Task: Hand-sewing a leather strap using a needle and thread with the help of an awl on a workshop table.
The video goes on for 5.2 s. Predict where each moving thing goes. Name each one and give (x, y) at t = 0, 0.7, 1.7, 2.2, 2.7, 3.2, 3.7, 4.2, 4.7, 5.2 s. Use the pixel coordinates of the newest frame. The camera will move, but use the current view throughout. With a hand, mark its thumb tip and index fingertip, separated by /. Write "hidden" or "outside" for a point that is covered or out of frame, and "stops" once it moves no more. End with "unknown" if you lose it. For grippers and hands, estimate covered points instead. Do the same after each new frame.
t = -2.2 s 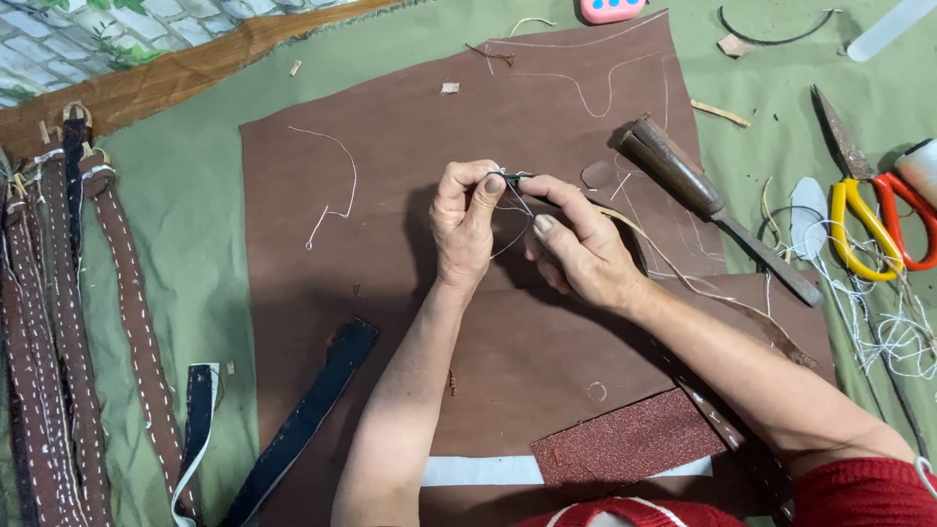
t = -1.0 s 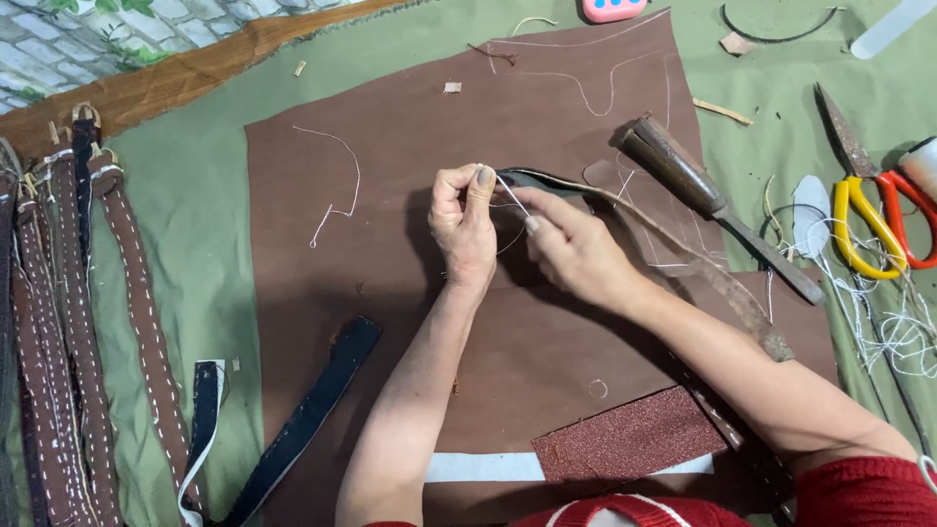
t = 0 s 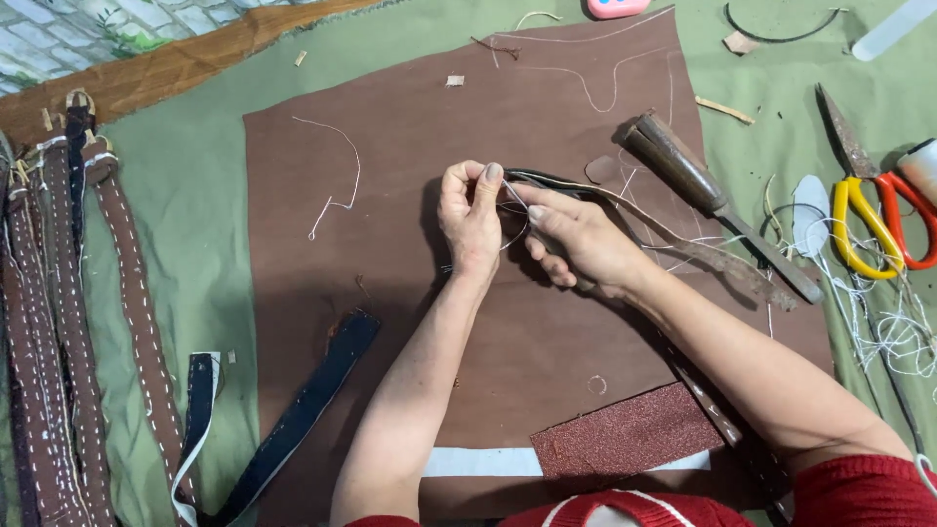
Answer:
brown leather strap with partial white stitching: (597, 192) (596, 194) (586, 210) (613, 215) (617, 204) (608, 195) (611, 193) (546, 178) (566, 184) (596, 229)
wooden-handled sewing awl: (531, 214) (538, 215) (523, 232) (541, 219) (549, 209) (545, 214) (549, 209) (563, 193) (594, 184) (622, 172)
white stitching thread: (520, 233) (510, 209) (507, 220) (510, 220) (513, 223) (511, 221) (511, 221) (516, 208) (530, 204) (534, 207)
left hand: (494, 164)/(488, 171) (496, 158)/(490, 169) (474, 154)/(473, 162) (478, 150)/(479, 146) (521, 176)/(510, 156) (513, 173)/(504, 167) (518, 177)/(508, 169) stops
right hand: (536, 216)/(515, 186) (520, 230)/(519, 185) (528, 243)/(527, 242) (536, 221)/(532, 214) (545, 213)/(539, 210) (539, 217)/(534, 213) (543, 213)/(538, 208) (563, 197)/(557, 188) (593, 192)/(592, 172) (626, 180)/(626, 155)

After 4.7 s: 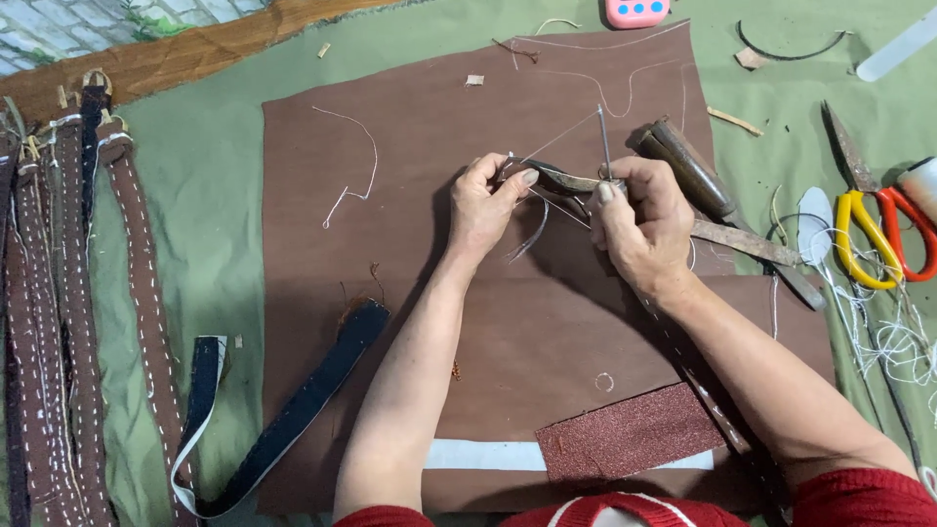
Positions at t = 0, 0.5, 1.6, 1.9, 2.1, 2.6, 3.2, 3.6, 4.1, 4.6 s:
brown leather strap with partial white stitching: (578, 184) (606, 229) (609, 228) (608, 232) (607, 235) (608, 247) (616, 257) (616, 255) (613, 246) (613, 248)
wooden-handled sewing awl: (611, 181) (640, 169) (761, 270) (771, 270) (645, 172) (585, 166) (581, 169) (587, 167) (600, 165) (597, 167)
white stitching thread: (545, 201) (549, 203) (555, 204) (564, 221) (566, 228) (565, 231) (565, 249) stops
left hand: (532, 173)/(523, 171) (532, 171)/(524, 171) (525, 168)/(522, 166) (523, 169)/(520, 164) (522, 166)/(518, 156) (526, 168)/(521, 154) (554, 171)/(534, 184) (542, 177)/(536, 185) (550, 178)/(550, 193) (550, 183)/(548, 197)
right hand: (609, 189)/(608, 170) (644, 177)/(644, 153) (840, 246)/(816, 250) (844, 204)/(830, 203) (605, 165)/(614, 149) (560, 180)/(555, 172) (557, 174)/(573, 172) (562, 176)/(575, 171) (561, 184)/(564, 175) (560, 183)/(563, 172)

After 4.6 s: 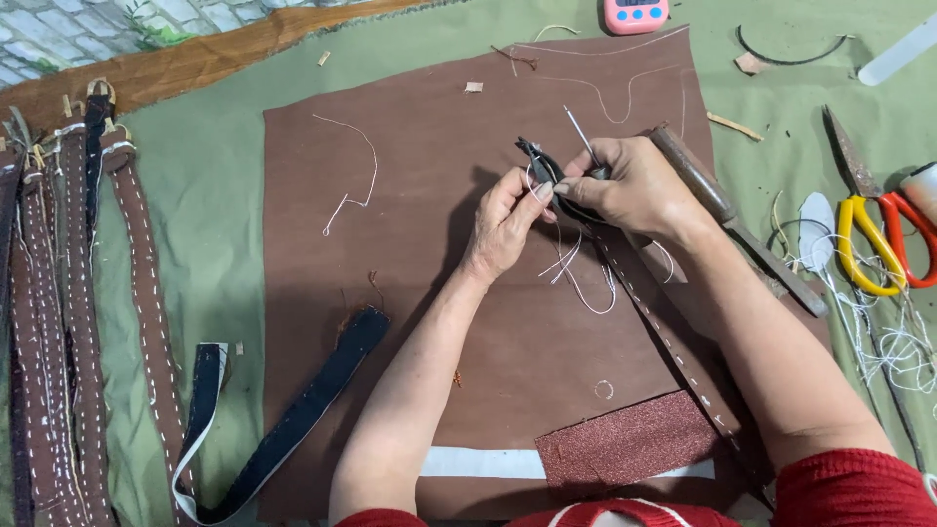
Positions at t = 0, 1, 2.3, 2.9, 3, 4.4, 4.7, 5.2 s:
brown leather strap with partial white stitching: (615, 252) (628, 263) (630, 277) (636, 277) (636, 277) (628, 266) (631, 271) (636, 278)
wooden-handled sewing awl: (599, 171) (616, 177) (612, 188) (609, 186) (608, 186) (627, 176) (617, 182) (607, 188)
white stitching thread: (568, 261) (573, 265) (569, 267) (570, 269) (569, 267) (551, 229) (551, 249) (550, 249)
left hand: (551, 187)/(550, 202) (555, 191)/(557, 185) (563, 196)/(562, 190) (553, 184)/(549, 171) (552, 183)/(548, 170) (479, 152)/(479, 150) (550, 176)/(544, 174) (554, 174)/(550, 166)
right hand: (561, 187)/(565, 176) (578, 189)/(586, 186) (573, 199)/(576, 198) (572, 197)/(576, 198) (571, 198)/(575, 198) (584, 189)/(589, 190) (576, 195)/(581, 194) (570, 203)/(573, 201)

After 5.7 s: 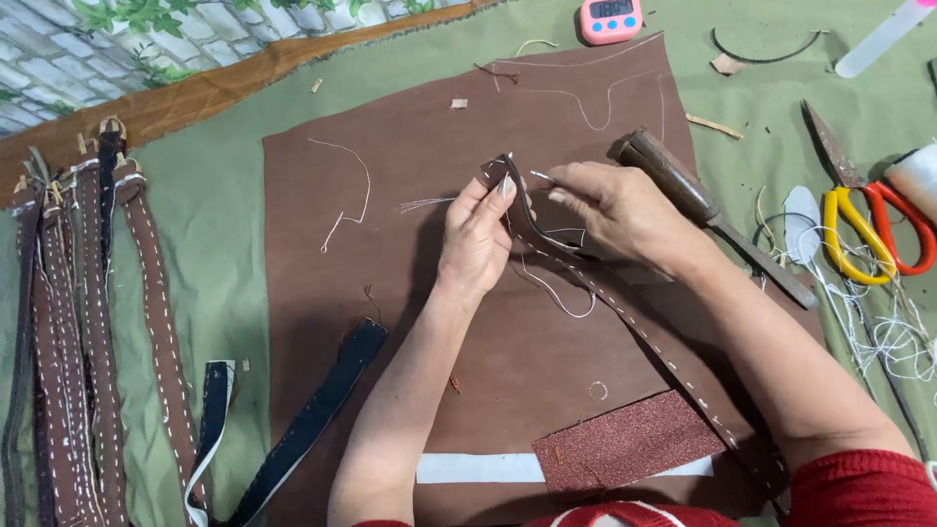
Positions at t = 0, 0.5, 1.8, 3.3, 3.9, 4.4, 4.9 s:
wooden-handled sewing awl: (564, 184) (550, 190) (550, 189) (604, 249) (599, 245) (600, 246) (600, 236)
white stitching thread: (534, 278) (536, 279) (540, 286) (572, 307) stops
left hand: (512, 182)/(513, 173) (520, 190)/(524, 180) (537, 193)/(524, 170) (580, 227)/(561, 180) (573, 219)/(562, 176) (576, 217)/(566, 179) (574, 201)/(550, 169)
right hand: (548, 190)/(535, 179) (545, 197)/(532, 188) (559, 188)/(538, 202) (564, 172)/(583, 211) (551, 160)/(566, 207) (557, 159)/(571, 208) (561, 153)/(578, 204)

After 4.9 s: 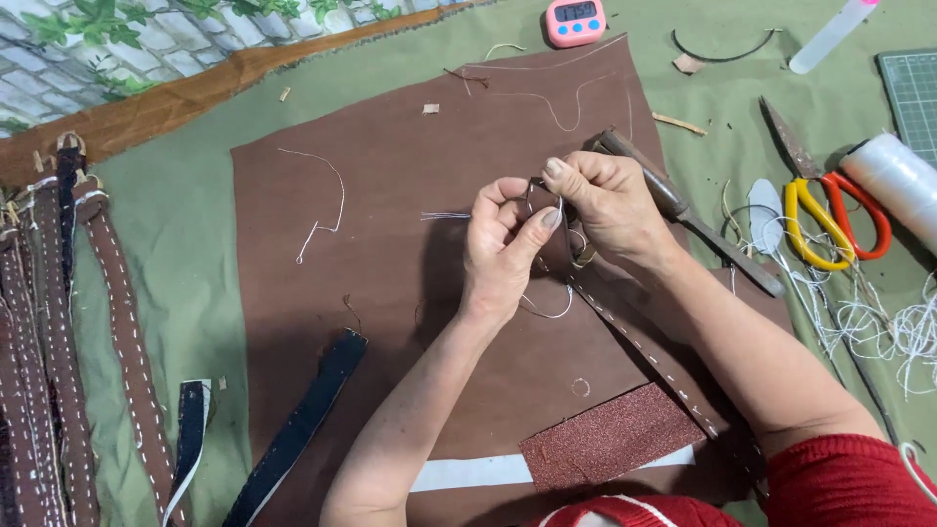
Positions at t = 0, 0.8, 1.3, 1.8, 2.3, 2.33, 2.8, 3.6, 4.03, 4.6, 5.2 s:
brown leather strap with partial white stitching: (594, 285) (591, 297) (582, 297) (497, 273) (580, 297) (577, 296) (569, 291) (534, 288) (553, 289) (624, 338) (570, 308)
wooden-handled sewing awl: (581, 249) (560, 228) (551, 221) (525, 284) (514, 354) (509, 374) outside (577, 281) (606, 284) (782, 349) (596, 324)
white stitching thread: (550, 315) (544, 322) (528, 327) (503, 341) (476, 274) (475, 275) (462, 438) (477, 389) (472, 402) (490, 501) (496, 491)
left hand: (553, 212)/(528, 181) (530, 220)/(498, 178) (475, 245)/(466, 232) (470, 273)/(457, 269) (455, 274)/(446, 277) (454, 274)/(446, 277) (451, 270)/(440, 273) (456, 265)/(441, 256) (442, 264)/(432, 263) (503, 285)/(490, 274) (526, 288)/(510, 277)
right hand: (539, 167)/(558, 218) (555, 174)/(522, 189) (540, 241)/(545, 229) (492, 302)/(506, 279) (492, 368)/(492, 361) (488, 389)/(490, 383) outside (549, 302)/(542, 285) (578, 315)/(604, 284) (752, 391)/(753, 375) (564, 326)/(558, 304)

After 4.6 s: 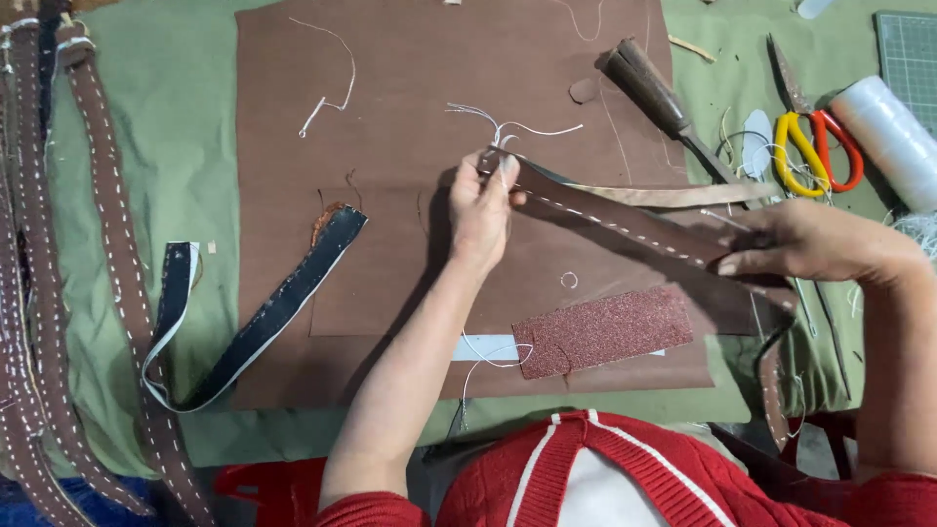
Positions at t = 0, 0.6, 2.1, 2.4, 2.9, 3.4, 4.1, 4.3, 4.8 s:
brown leather strap with partial white stitching: (615, 221) (568, 193) (550, 193) (550, 195) (540, 182) (562, 177) (563, 169) (563, 169) (593, 172)
wooden-handled sewing awl: (754, 234) (593, 198) (581, 168) (581, 169) (563, 175) (548, 194) (545, 189) (544, 189) (531, 202)
white stitching thread: (471, 366) (478, 357) (480, 286) (484, 276) (480, 285) (483, 282) (480, 295) (480, 294) (490, 292)
left hand: (507, 162)/(494, 154) (529, 169)/(514, 160) (533, 171)/(519, 166) (529, 164)/(528, 162) (519, 159)/(519, 160) (523, 164)/(522, 155) (521, 162)/(519, 149) (520, 160)/(519, 148) (527, 161)/(526, 153)
right hand: (722, 271)/(724, 263) (562, 201)/(560, 176) (546, 173)/(548, 165) (543, 173)/(546, 166) (558, 182)/(541, 155) (546, 201)/(528, 194) (543, 197)/(529, 195) (543, 195)/(527, 197) (536, 195)/(522, 175)

